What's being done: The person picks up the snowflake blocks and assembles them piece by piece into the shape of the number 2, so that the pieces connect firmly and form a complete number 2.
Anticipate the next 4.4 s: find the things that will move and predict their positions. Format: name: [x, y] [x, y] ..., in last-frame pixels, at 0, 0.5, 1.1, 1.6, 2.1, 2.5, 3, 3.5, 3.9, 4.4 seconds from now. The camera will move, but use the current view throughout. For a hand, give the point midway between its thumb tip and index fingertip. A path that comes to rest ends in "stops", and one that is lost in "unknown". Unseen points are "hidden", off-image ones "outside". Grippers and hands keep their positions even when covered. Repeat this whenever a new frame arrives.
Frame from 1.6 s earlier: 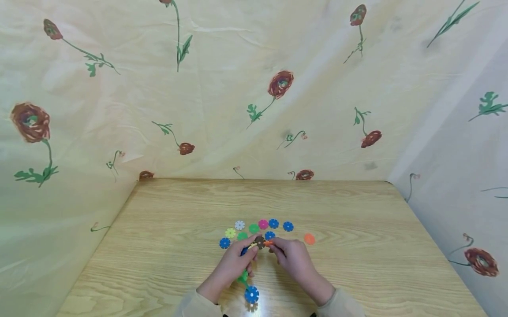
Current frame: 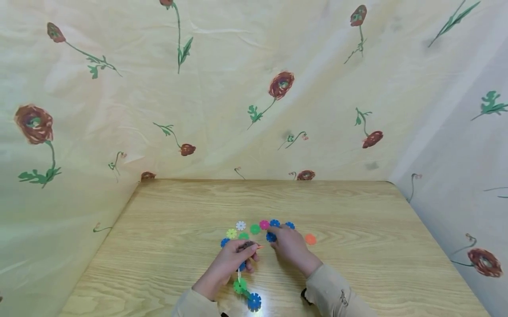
blue snowflake block: [271, 237] [277, 243] [274, 243] [273, 244] [271, 249] stops
orange snowflake block: [311, 240] [311, 240] [311, 240] [311, 240] [311, 240] [311, 240] [311, 239] [309, 243] [292, 246] [281, 247]
right hand: [277, 238] [284, 246] [280, 243] [279, 241] [276, 246] [283, 242] [318, 239] [316, 242] [299, 248] [289, 249]

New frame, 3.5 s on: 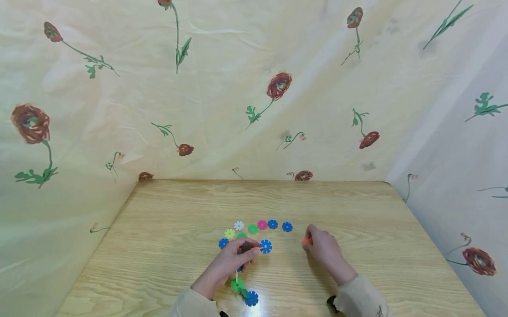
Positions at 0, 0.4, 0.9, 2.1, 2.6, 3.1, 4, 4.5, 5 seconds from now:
orange snowflake block: [306, 242] [290, 245] [279, 246] [277, 248] [274, 249] [273, 249] [273, 245] [274, 247] [273, 251]
blue snowflake block: [287, 226] [287, 226] [287, 226] [287, 226] [287, 226] [288, 229] [287, 243] [285, 247] [282, 251]
right hand: [314, 242] [296, 247] [286, 249] [284, 250] [297, 232] [297, 230] [294, 241] [292, 245] [289, 249]

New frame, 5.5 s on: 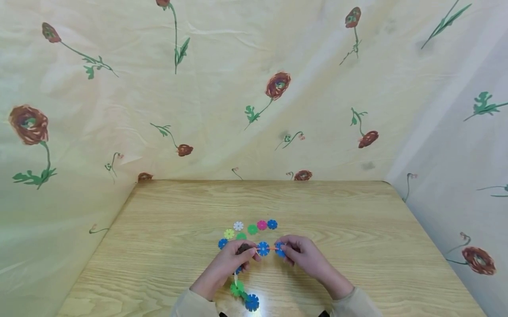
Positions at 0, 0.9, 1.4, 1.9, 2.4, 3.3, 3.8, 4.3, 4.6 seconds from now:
orange snowflake block: [256, 249] [248, 239] [249, 241] [250, 243] [249, 242] [249, 245] [248, 246] [249, 246] hidden
blue snowflake block: [264, 249] [256, 238] [257, 241] [257, 243] [256, 242] [256, 245] stops
orange snowflake block: [272, 249] [265, 238] [266, 240] [267, 242] [266, 241] [265, 245] stops
blue snowflake block: [280, 249] [274, 236] [274, 239] [276, 242] [275, 241] [274, 245] [274, 247] stops
pink snowflake block: hidden [246, 254] [276, 251] [285, 248] [286, 242] [285, 245] [285, 247] stops
left hand: [265, 248] [257, 240] [258, 242] [259, 244] [258, 244] [259, 246] [259, 246] [261, 244] [262, 242]
right hand: [287, 245] [260, 259] [284, 256] [289, 252] [292, 243] [292, 249] stops

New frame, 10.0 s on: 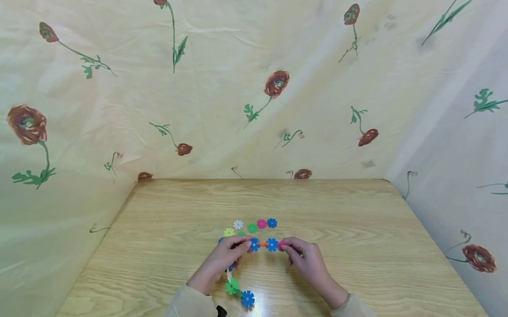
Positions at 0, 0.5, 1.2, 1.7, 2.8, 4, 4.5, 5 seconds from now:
multicolored snowflake block chain: [231, 268] [225, 272] [225, 278] [222, 281] stops
orange snowflake block: [263, 244] [259, 249] [255, 250] hidden hidden [251, 254] stops
blue snowflake block: [272, 245] [268, 249] [264, 251] [261, 251] stops
pink snowflake block: [283, 245] [279, 248] [274, 249] [270, 249] stops
left hand: [261, 240] [263, 248] [270, 255] [267, 254] [267, 256] [278, 255] stops
right hand: [288, 246] [286, 250] [281, 252] [277, 251] [275, 254] stops

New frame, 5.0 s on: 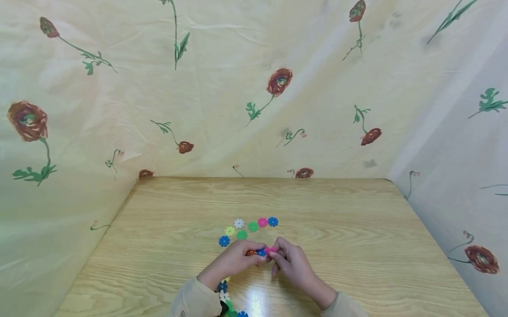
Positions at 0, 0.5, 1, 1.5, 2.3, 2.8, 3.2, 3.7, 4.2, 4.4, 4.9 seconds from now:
green snowflake block: hidden hidden hidden [233, 247] hidden hidden hidden [277, 249] stops
right hand: [279, 255] [279, 257] [278, 257] [282, 240] [263, 256] [274, 254] [265, 248] [279, 255] [284, 250] [287, 249] [290, 252]

